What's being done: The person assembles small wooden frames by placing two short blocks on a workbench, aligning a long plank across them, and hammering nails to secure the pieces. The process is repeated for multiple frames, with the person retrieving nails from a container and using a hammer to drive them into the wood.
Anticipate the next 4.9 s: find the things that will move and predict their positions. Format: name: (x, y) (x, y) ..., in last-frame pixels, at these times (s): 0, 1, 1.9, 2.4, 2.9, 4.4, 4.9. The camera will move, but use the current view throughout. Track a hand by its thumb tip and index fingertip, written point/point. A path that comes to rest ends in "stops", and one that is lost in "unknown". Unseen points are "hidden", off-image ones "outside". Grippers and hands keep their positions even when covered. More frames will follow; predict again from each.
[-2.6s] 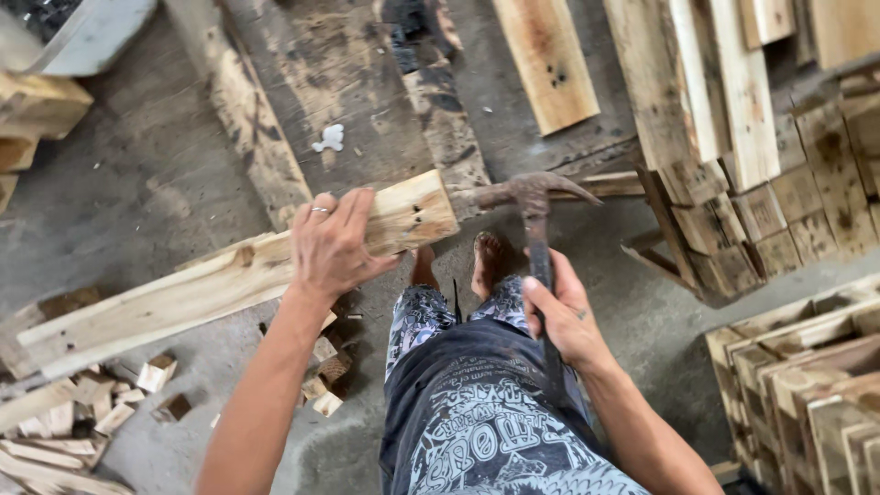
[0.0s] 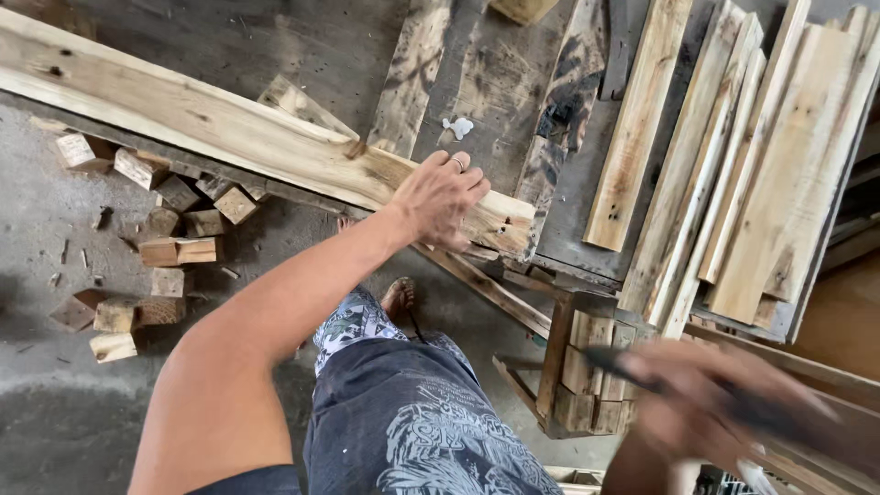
rusty claw hammer: (715, 399) (568, 275) (211, 70) (232, 85) (208, 118) (196, 107) (244, 96)
long pale wooden plank: (247, 135) (269, 137) (298, 145) (288, 145) (281, 141) (269, 145) (273, 143)
left hand: (464, 238)/(468, 188) (481, 223)/(464, 169) (23, 113)/outside (84, 129)/(92, 37) (111, 132)/(114, 40) (41, 90)/(41, 26) outside
right hand: (644, 375)/(648, 359) (532, 309)/(544, 308) (200, 153)/(235, 86) (222, 160)/(238, 90) (213, 157)/(235, 111) (202, 162)/(232, 115) (214, 146)/(247, 112)

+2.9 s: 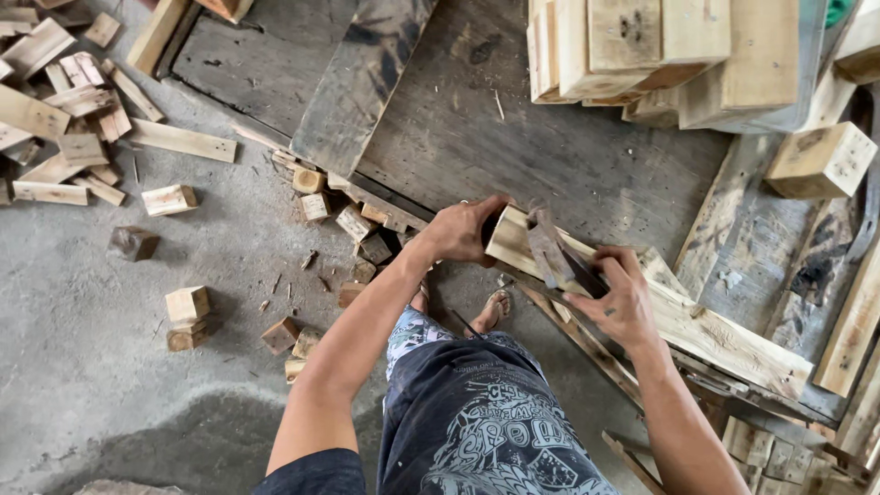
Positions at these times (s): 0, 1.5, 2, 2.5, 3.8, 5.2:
rusty claw hammer: (567, 264) (562, 257) (622, 264) (617, 303) (566, 295) (590, 256)
small metal nail: hidden hidden hidden (499, 238) hidden (531, 260)
left hand: (492, 264)/(509, 200) (475, 240)/(467, 188) (465, 221)/(467, 218) (525, 229)/(520, 224) (503, 251)/(515, 245) (487, 280)/(512, 198)
right hand: (568, 295)/(592, 264) (565, 300)/(592, 268) (592, 297)/(615, 273) (583, 338)/(594, 326) (559, 341)/(576, 326) (572, 287)/(601, 273)

